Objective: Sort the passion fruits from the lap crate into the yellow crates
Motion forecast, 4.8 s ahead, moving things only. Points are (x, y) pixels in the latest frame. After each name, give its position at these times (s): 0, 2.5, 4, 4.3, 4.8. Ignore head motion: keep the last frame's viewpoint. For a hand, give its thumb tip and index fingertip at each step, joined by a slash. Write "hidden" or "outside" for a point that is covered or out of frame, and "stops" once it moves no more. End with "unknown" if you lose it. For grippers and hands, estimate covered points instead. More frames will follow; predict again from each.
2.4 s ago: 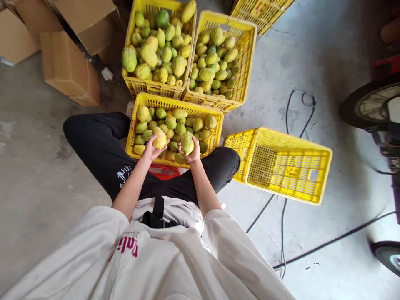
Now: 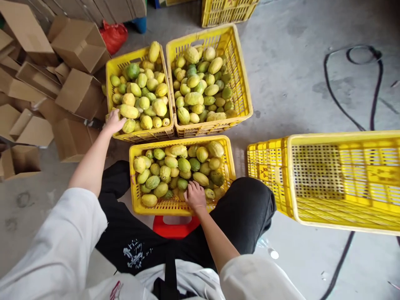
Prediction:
oblong yellow passion fruit: hidden (101, 122) (110, 100) stops
round yellow passion fruit: hidden hidden hidden (162, 175) (148, 186)
left hand: (124, 118)/(118, 110) (108, 124)/(104, 120) (148, 174)/(150, 167) (161, 180)/(159, 172) (138, 170)/(155, 176)
right hand: (186, 190)/(185, 186) (196, 196)/(192, 189) (186, 187)/(186, 190) (189, 177)/(188, 184) (190, 202)/(188, 189)

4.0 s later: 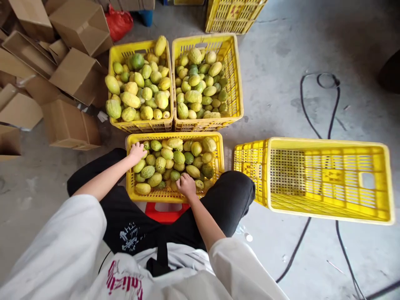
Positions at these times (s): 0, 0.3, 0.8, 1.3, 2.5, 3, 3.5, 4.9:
round yellow passion fruit: hidden (159, 164) (146, 171) (153, 169) (162, 171) (158, 171) (157, 170) (153, 172)
large yellow-green passion fruit: hidden hidden hidden (180, 176) (192, 175) (189, 179) (188, 181) (198, 175)
left hand: (144, 163)/(146, 157) (157, 169)/(156, 161) (139, 153)/(154, 162) (152, 158)/(154, 160) (153, 166)/(163, 160) (157, 162)/(164, 161) (152, 162)/(163, 159) (142, 165)/(156, 160)
right hand: (179, 179)/(178, 182) (182, 170)/(181, 176) (181, 192)/(180, 181) (176, 170)/(177, 171) (200, 176)/(190, 162) (196, 173)/(188, 162) (195, 173)/(185, 166) (203, 170)/(190, 159)

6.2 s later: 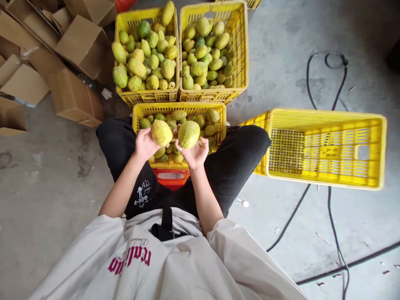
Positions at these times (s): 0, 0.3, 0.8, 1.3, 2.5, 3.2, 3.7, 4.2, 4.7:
large yellow-green passion fruit: (189, 134) (191, 138) (184, 139) (186, 140) (182, 139) (183, 134) (188, 140) (185, 138) (189, 138)
left hand: (152, 122)/(163, 120) (157, 123)/(170, 124) (153, 122)/(161, 116) (161, 129)/(161, 115) (158, 125)/(161, 118) (158, 126)/(162, 119) (163, 128)/(169, 126) (153, 126)/(160, 123) (158, 122)/(167, 126)
right hand: (197, 133)/(188, 122) (198, 128)/(182, 127) (193, 134)/(185, 125) (198, 127)/(186, 127) (192, 134)/(183, 124) (192, 133)/(187, 123) (195, 130)/(187, 130) (193, 135)/(183, 125) (198, 130)/(189, 125)

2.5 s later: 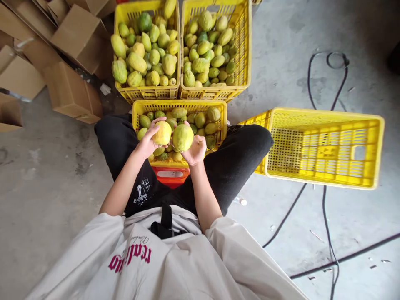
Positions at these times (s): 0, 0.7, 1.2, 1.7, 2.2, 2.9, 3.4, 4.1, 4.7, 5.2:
large yellow-green passion fruit: (182, 137) (184, 132) (188, 138) (185, 136) (189, 136) (190, 133) (188, 130) (187, 133) (188, 137) (189, 133)
left hand: (158, 122)/(161, 115) (159, 123)/(162, 116) (163, 126)/(169, 123) (153, 123)/(160, 120) (158, 119)/(168, 123) (167, 126)/(170, 123) (153, 119)/(157, 116) (153, 123)/(159, 117) (174, 130)/(171, 130) (162, 127)/(162, 124)

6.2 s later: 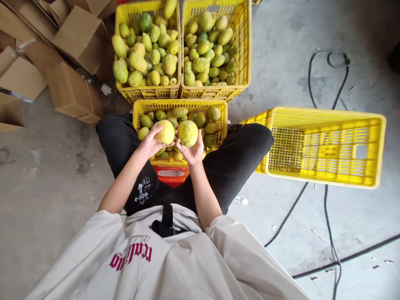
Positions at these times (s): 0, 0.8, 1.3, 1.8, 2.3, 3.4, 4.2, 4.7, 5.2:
round yellow passion fruit: (164, 133) (165, 135) (163, 135) (165, 139) (162, 137) (161, 133) (163, 145) (234, 36) hidden
large yellow-green passion fruit: (188, 133) (184, 136) (180, 136) (183, 137) (179, 135) (179, 135) (177, 145) (182, 144) (179, 149)
left hand: (163, 122)/(167, 121) (167, 127)/(163, 124) (161, 129)/(161, 126) (171, 132)/(168, 132) (164, 128)/(163, 127) (158, 126)/(161, 125) (170, 134)/(166, 138) (205, 57)/(204, 63) (143, 81)/(135, 88)
right hand: (195, 126)/(183, 124) (190, 127)/(182, 125) (187, 132)/(181, 126) (186, 128)/(178, 128) (185, 134)/(180, 125) (186, 134)/(179, 126) (181, 135)/(182, 137) (187, 136)/(187, 140) (182, 140)/(183, 141)

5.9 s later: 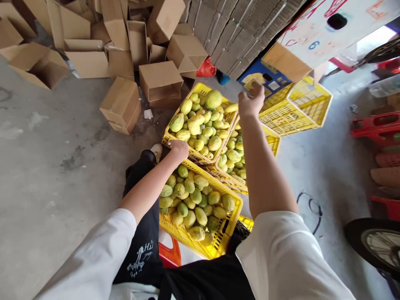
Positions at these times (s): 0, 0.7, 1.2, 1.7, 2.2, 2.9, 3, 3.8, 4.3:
left hand: (187, 153)/(186, 148) (188, 159)/(184, 153) (182, 171)/(177, 165) (170, 197)/(186, 188) (172, 194)/(183, 187) (188, 196)/(189, 185) (187, 196)/(189, 184) (187, 198)/(188, 178) (212, 194)/(206, 185)
right hand: (241, 96)/(249, 86) (221, 202)/(215, 199) (214, 200)/(210, 195) (204, 191)/(198, 186) (208, 197)/(201, 194) (207, 196)/(201, 194) (205, 197)/(200, 194) (205, 196)/(200, 192) (208, 193)/(207, 188)

